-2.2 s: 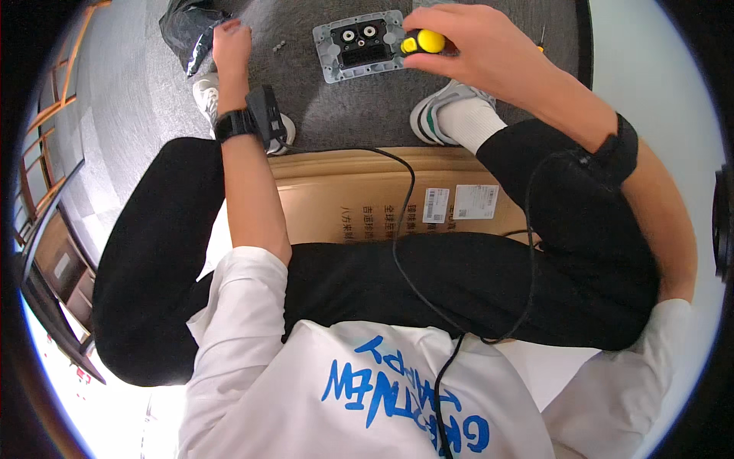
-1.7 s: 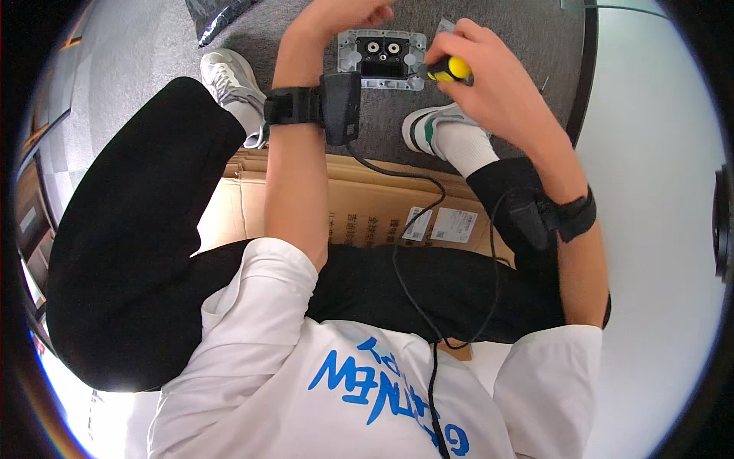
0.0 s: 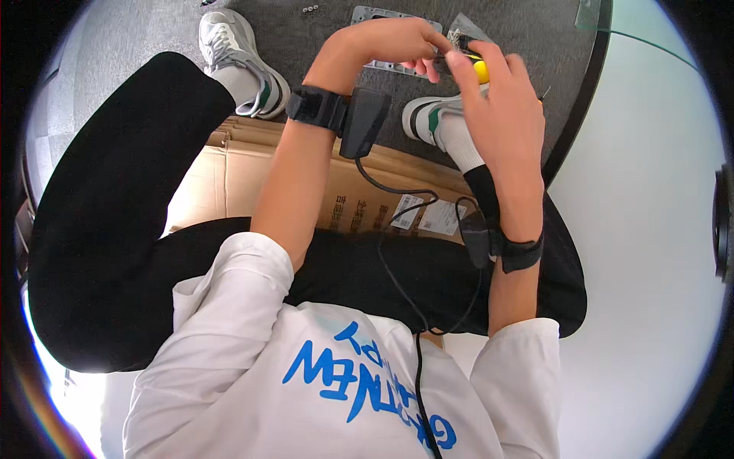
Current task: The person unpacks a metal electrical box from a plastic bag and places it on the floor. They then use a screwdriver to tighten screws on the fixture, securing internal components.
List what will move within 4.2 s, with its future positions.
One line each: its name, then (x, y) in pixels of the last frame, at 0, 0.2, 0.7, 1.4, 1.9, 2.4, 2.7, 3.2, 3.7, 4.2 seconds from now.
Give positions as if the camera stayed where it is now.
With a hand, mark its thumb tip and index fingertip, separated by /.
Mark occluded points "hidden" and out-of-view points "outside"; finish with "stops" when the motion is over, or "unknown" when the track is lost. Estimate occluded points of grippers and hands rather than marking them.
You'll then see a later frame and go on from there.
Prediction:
yellow and black screwdriver: (466, 65) (455, 63) (466, 59) (467, 58) (470, 55) (457, 53) (464, 55) (467, 57) (469, 60) (471, 61)
left hand: (440, 55)/(451, 58) (436, 50)/(446, 49) (454, 68)/(459, 56) (452, 71)/(476, 51) (460, 71)/(469, 49) (440, 68)/(448, 55) (452, 72)/(463, 56) (457, 75)/(465, 58) (461, 79)/(473, 58) (460, 81)/(474, 59)
right hand: (455, 67)/(465, 49) (445, 56)/(456, 34) (477, 53)/(493, 37) (460, 57)/(474, 34) (477, 60)/(482, 33) (462, 56)/(461, 29) (471, 53)/(477, 31) (466, 58)/(473, 38) (470, 59)/(486, 43) (468, 57)/(488, 38)

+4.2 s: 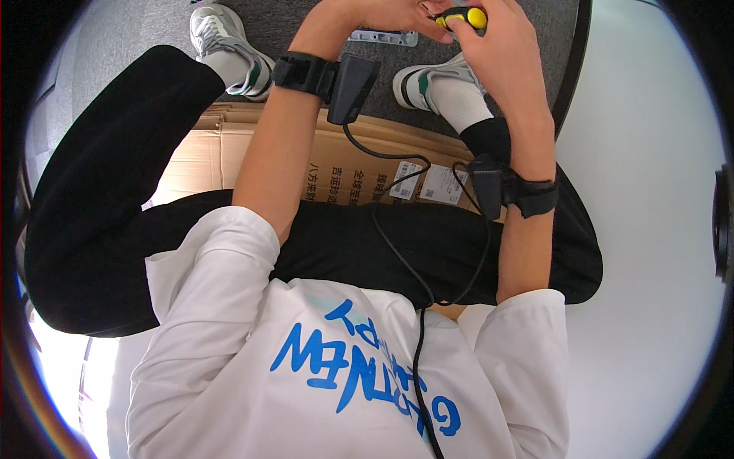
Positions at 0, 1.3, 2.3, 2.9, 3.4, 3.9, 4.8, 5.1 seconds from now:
left hand: (445, 39)/(457, 20) (445, 35)/(447, 15) (443, 35)/(444, 22) (440, 36)/(440, 24) (441, 34)/(439, 21) (439, 36)/(441, 21) (434, 34)/(430, 23) (430, 35)/(431, 22)
right hand: (448, 11)/outside (450, 12)/outside (447, 12)/outside (438, 11)/outside (450, 8)/outside (458, 13)/outside (450, 13)/outside (453, 20)/(469, 10)

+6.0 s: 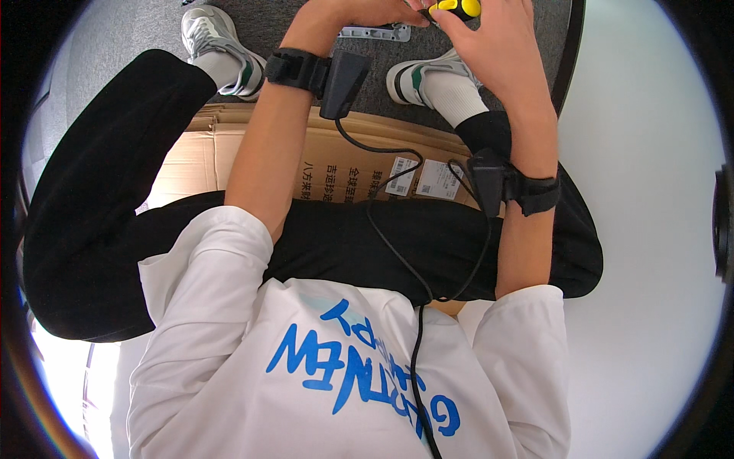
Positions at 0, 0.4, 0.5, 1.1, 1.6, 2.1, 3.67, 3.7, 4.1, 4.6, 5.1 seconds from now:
yellow and black screwdriver: (447, 9) (447, 17) (446, 17) (439, 8) (441, 10) (440, 11) (481, 19) (480, 18) (485, 11) outside outside
left hand: (425, 21)/(428, 9) (426, 28)/(431, 13) (426, 27)/(431, 12) (419, 25)/(419, 7) (418, 26)/(416, 12) (415, 28)/(416, 13) (389, 10)/(398, 4) (390, 10)/(398, 3) (399, 11)/(399, 6) outside outside
right hand: (447, 5)/outside (440, 16)/outside (435, 14)/outside (443, 1)/outside (442, 12)/outside (441, 9)/outside (516, 24)/outside (515, 23)/outside (499, 17)/outside (500, 8)/outside (481, 5)/outside

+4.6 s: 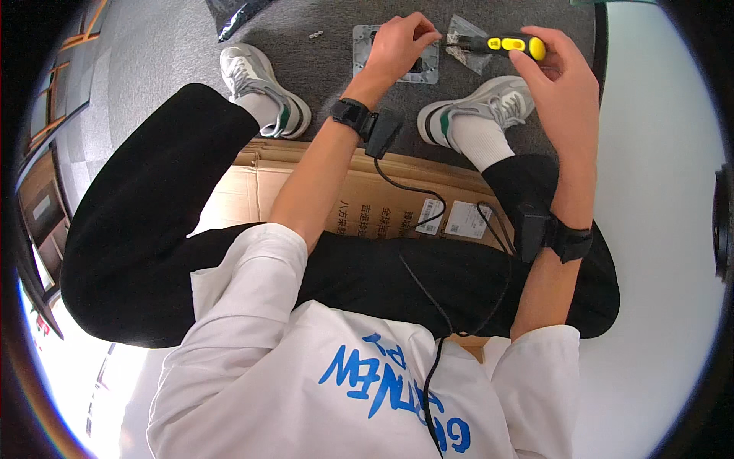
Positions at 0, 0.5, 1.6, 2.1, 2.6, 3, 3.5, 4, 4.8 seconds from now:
yellow and black screwdriver: (493, 45) (477, 45) (473, 44) (473, 43) (474, 43) (473, 44) (464, 44) (453, 47) (443, 61)
left hand: (436, 38)/(430, 33) (333, 5)/outside (308, 36)/(305, 33) (307, 38)/(307, 34) (306, 41)/(307, 35) (305, 42)/(306, 35) (307, 42)/(306, 34) (302, 38)/(289, 34) (331, 4)/outside
right hand: (516, 53)/(523, 31) (498, 52)/(505, 32) (495, 51)/(501, 29) (494, 50)/(501, 29) (493, 49)/(500, 30) (492, 50)/(499, 31) (483, 51)/(489, 28) (471, 54)/(478, 31) (434, 70)/(467, 67)

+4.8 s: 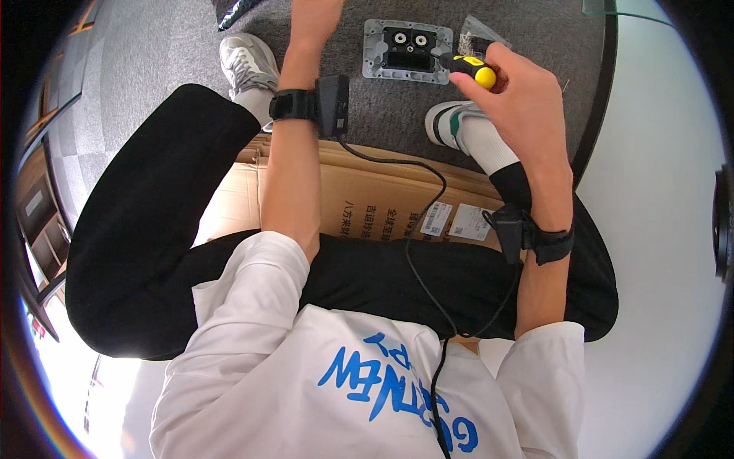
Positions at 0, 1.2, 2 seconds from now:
yellow and black screwdriver: (462, 65) (468, 42) (460, 35)
left hand: outside (456, 61)/(466, 38) (451, 57)/(456, 37)
right hand: (453, 75)/(486, 74) (473, 50)/(487, 32) (473, 40)/(481, 18)

